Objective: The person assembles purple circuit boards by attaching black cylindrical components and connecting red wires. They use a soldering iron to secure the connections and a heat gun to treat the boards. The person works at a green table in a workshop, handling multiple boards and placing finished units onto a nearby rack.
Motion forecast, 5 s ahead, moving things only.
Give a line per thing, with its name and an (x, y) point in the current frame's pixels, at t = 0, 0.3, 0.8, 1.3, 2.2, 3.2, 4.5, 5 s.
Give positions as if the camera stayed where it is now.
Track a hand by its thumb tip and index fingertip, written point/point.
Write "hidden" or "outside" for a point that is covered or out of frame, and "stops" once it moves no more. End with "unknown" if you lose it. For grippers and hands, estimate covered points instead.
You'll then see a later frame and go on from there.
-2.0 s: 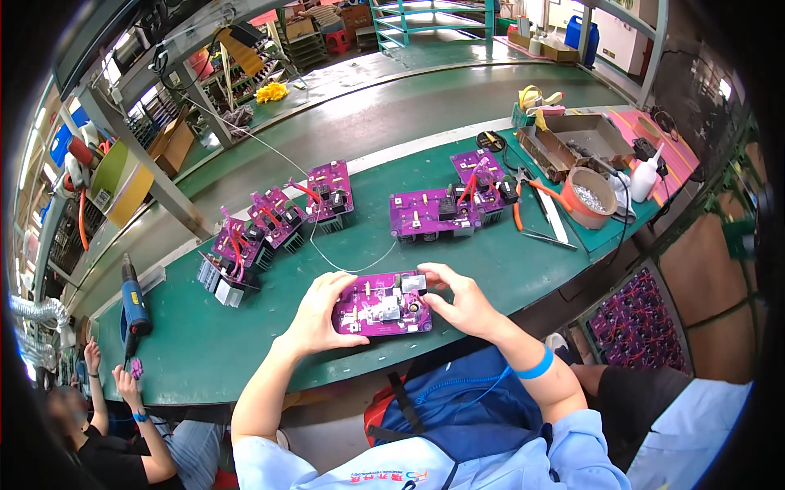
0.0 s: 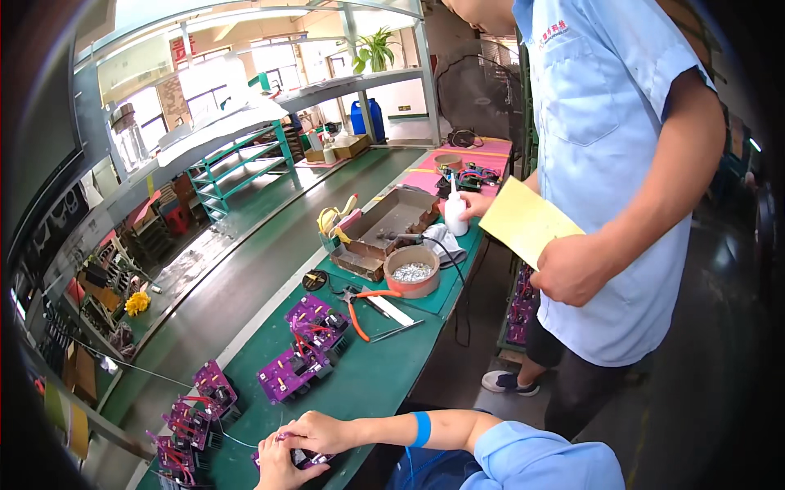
purple circuit board with black capacitors: (294, 456) (299, 454) (301, 453) (282, 459) (323, 461) (309, 444) (319, 454) (332, 460)
left hand: (325, 465)/(296, 434) (328, 465)/(299, 436) outside/(272, 448) (297, 475)/(263, 446) (265, 444)/(296, 450) (186, 456)/(175, 453) (303, 483)/(277, 448) outside/(292, 466)
right hand: (285, 443)/(278, 440) (290, 441)/(282, 438) (325, 452)/(317, 406) (300, 457)/(278, 444) (316, 432)/(316, 444) (313, 424)/(310, 442) (323, 437)/(316, 448) (332, 450)/(325, 455)

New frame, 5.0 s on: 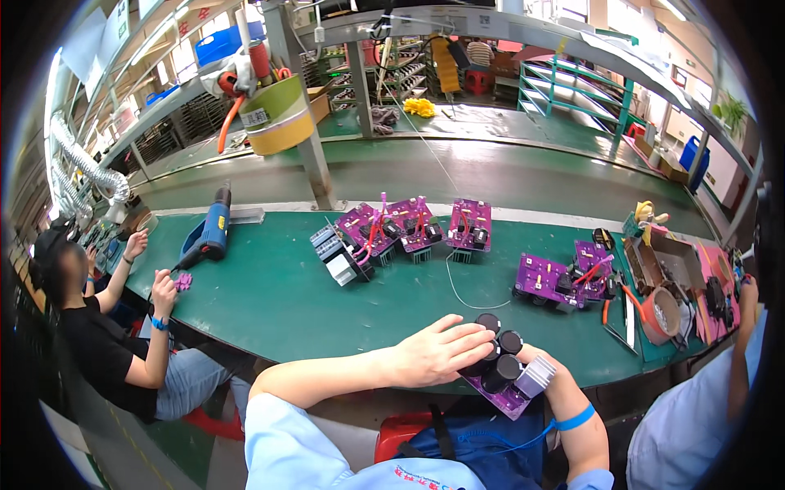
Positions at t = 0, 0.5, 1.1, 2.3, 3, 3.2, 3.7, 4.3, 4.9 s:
purple circuit board with black capacitors: (504, 370) (541, 323) (541, 328) (548, 332) stops
purple circuit board with black capacitors: (341, 255) (341, 255) (344, 256) (413, 326) (406, 342) (412, 340) (419, 332) (415, 331) (411, 331)
left hand: (456, 376)/(491, 346) (375, 234)/(374, 227) (380, 232)/(368, 231) (403, 357)/(413, 300) (409, 372)/(413, 323) (415, 369)/(421, 318) (417, 352)/(423, 302) (377, 314)/(381, 295) (378, 313)/(382, 295)
right hand: (500, 360)/(486, 357) (552, 336)/(551, 307) (537, 358)/(548, 320) (455, 324)/(447, 314) (432, 389)/(428, 378) (431, 377)/(430, 370) (468, 338)/(465, 315) (471, 336)/(471, 316) (418, 364)/(424, 323)

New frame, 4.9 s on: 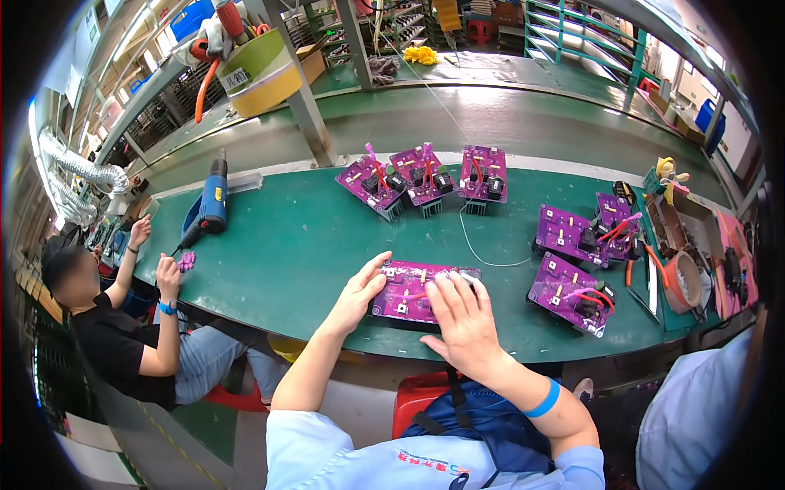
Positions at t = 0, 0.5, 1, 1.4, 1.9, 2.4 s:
purple circuit board with black capacitors: (423, 294) (427, 288) (441, 317) (440, 307) (439, 287) (441, 279)
left hand: (387, 275)/(391, 254) (384, 283)/(384, 247) (410, 317)/(416, 273) (404, 261)/(422, 273) (404, 244)/(425, 266) (401, 236)/(424, 271)
right hand: (432, 330)/(437, 285) (443, 310)/(431, 276) (451, 301)/(442, 300) (483, 257)/(450, 279) (493, 252)/(457, 260) (494, 250)/(456, 260)

